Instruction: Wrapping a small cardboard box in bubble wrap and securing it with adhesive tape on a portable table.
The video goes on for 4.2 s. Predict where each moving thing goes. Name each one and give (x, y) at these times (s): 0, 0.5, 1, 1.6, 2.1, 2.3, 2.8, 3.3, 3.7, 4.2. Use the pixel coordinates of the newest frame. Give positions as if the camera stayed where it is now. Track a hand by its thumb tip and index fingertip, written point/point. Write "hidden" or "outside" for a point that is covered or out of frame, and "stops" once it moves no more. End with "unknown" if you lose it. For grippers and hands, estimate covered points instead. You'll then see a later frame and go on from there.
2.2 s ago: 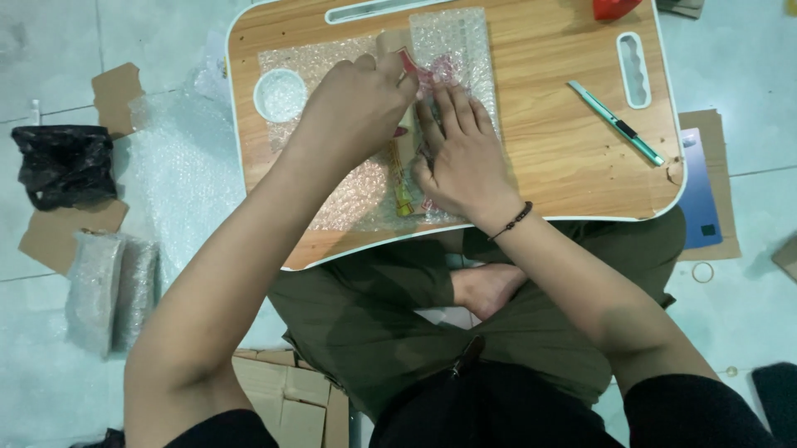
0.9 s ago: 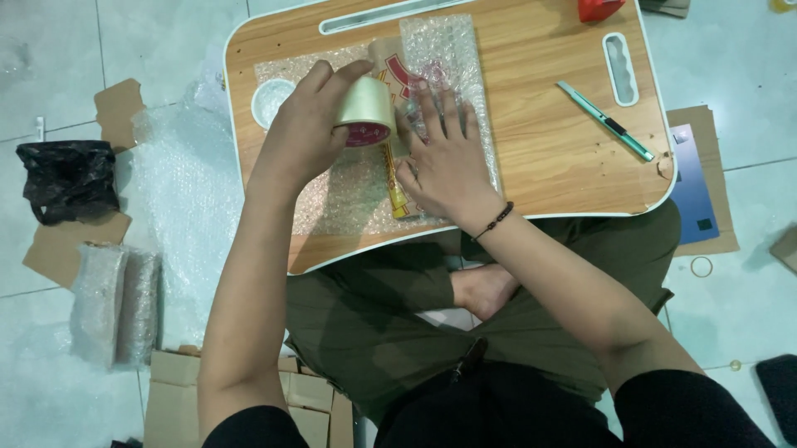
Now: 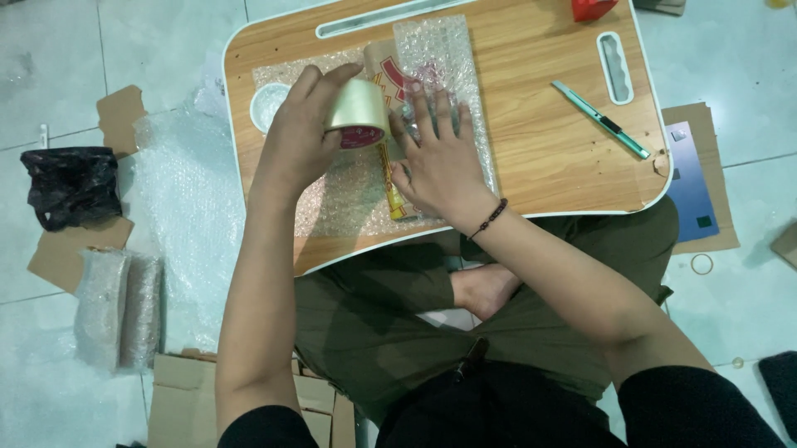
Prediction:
roll of clear adhesive tape with red core: (356, 115) (358, 117) (349, 119) (351, 125) (336, 115) (322, 108) (355, 148) (408, 180) (416, 187) (434, 205)
teal utility knife: (601, 119) (601, 119) (517, 131) (412, 138) (407, 155) (405, 154) (458, 90) (472, 89) (490, 95) (506, 116)
left hand: (338, 131)/(355, 68) (346, 151)/(357, 73) (320, 148)/(337, 86) (316, 141)/(340, 89) (303, 128)/(319, 78) (295, 126)/(298, 72) (328, 150)/(326, 119) (411, 200)/(388, 159) (422, 200)/(391, 172) (439, 214)/(413, 197)
right hand: (392, 160)/(395, 106) (593, 127)/(615, 82) (547, 173)/(529, 108) (430, 160)/(409, 141) (420, 166)/(401, 157) (423, 167)/(402, 156) (440, 139)/(421, 129) (445, 147)/(441, 147) (459, 150)/(461, 150) (471, 167)/(473, 166)

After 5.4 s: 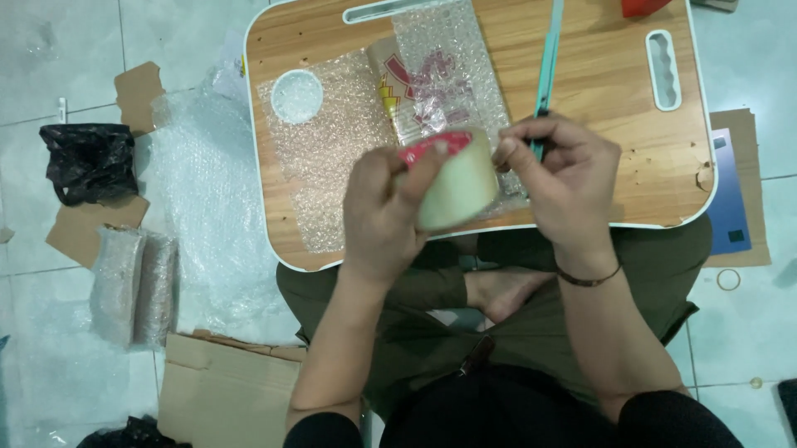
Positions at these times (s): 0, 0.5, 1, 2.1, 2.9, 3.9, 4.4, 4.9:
roll of clear adhesive tape with red core: (451, 178) (377, 47) (368, 53) (379, 71) (373, 75) (351, 61) (349, 66) (352, 69)
teal utility knife: (545, 87) (507, 42) (477, 6) hidden (411, 24) (425, 13) (556, 34) (565, 78)
left hand: (467, 205)/(441, 146) (350, 57)/outside (340, 43)/(350, 3) (351, 38)/(352, 15) (349, 36)/(351, 15) (336, 70)/(338, 12) (337, 78)/(339, 31) (322, 78)/(341, 29)
right hand: (503, 139)/(505, 134) (435, 11)/(436, 8) (446, 4)/(448, 3) (446, 30)/(443, 12) (411, 88)/(423, 30) (397, 89)/(430, 22) (551, 91)/(549, 83) (400, 96)/(400, 41)

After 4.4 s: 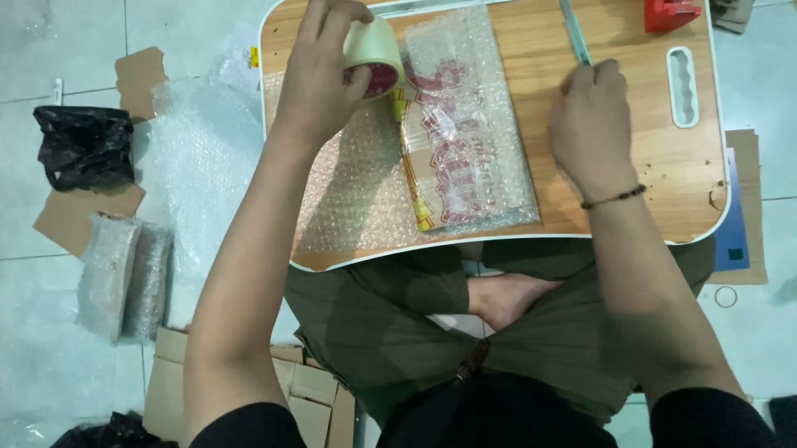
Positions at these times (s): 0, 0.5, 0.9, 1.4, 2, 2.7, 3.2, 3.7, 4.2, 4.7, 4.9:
roll of clear adhesive tape with red core: (372, 59) (374, 62) (383, 61) (374, 81) (373, 76) (368, 67) (344, 74) (349, 73) (339, 75) stops
teal utility knife: (578, 40) (583, 84) (583, 84) (583, 84) (583, 84) (583, 84) (603, 91) (435, 51) (407, 83) (401, 84) (399, 81)
left hand: (358, 70)/(365, 23) (343, 70)/(367, 21) (374, 45)/(381, 19) (370, 57)/(381, 35) (366, 50)/(380, 29) (352, 70)/(370, 21) (332, 99)/(316, 25) (324, 102)/(326, 38) (318, 100)/(312, 47) stops
right hand: (569, 96)/(567, 88) (419, 92)/(422, 37) (422, 100)/(423, 44) (413, 109)/(431, 84) (393, 116)/(404, 55) (384, 135)/(396, 54) (628, 118)/(636, 86) (450, 84)/(438, 42) (428, 108)/(410, 78) (416, 103)/(400, 82) (413, 99)/(399, 85)

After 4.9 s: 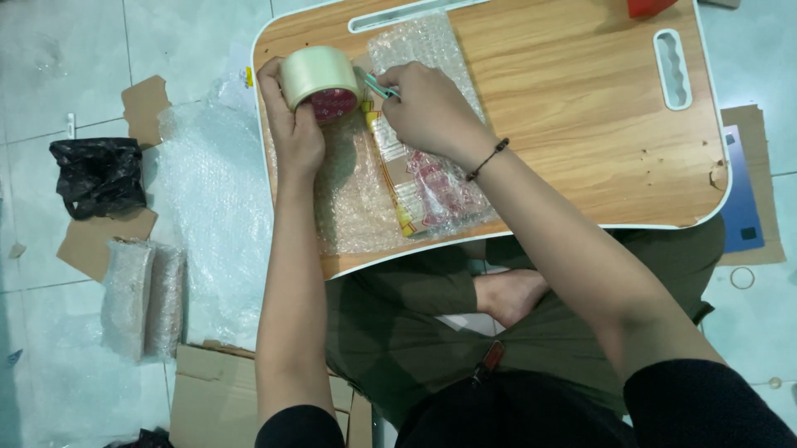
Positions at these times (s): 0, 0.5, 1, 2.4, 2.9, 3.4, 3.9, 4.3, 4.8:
roll of clear adhesive tape with red core: (321, 85) (317, 84) (275, 73) (618, 176) (576, 221) (558, 243) (559, 246) (565, 260) (578, 255)
teal utility knife: (380, 86) (377, 98) (485, 69) (571, 98) stops
left hand: (303, 109)/(291, 60) (304, 106)/(289, 60) (269, 94)/(233, 55) (419, 109)/(370, 59) (553, 247)/(537, 157) (538, 226)/(532, 216) (532, 232)/(528, 210) (527, 232)/(526, 226) (538, 252)/(531, 249)
right hand: (395, 102)/(381, 89) (389, 110)/(376, 99) (498, 97)/(492, 52) (564, 219)/(651, 127) (543, 264)/(587, 163) (541, 285)/(571, 175) (540, 286)/(566, 180) (544, 308)/(565, 237) (549, 292)/(593, 184)

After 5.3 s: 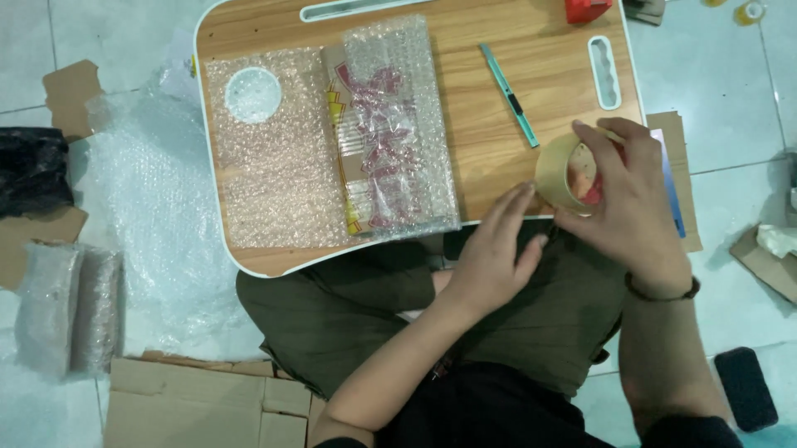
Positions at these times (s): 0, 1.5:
roll of clear adhesive tape with red core: (574, 174) (609, 155)
left hand: (543, 241)/(531, 186) (218, 240)/(185, 229)
right hand: (554, 211)/(578, 126) (428, 151)/(415, 115)

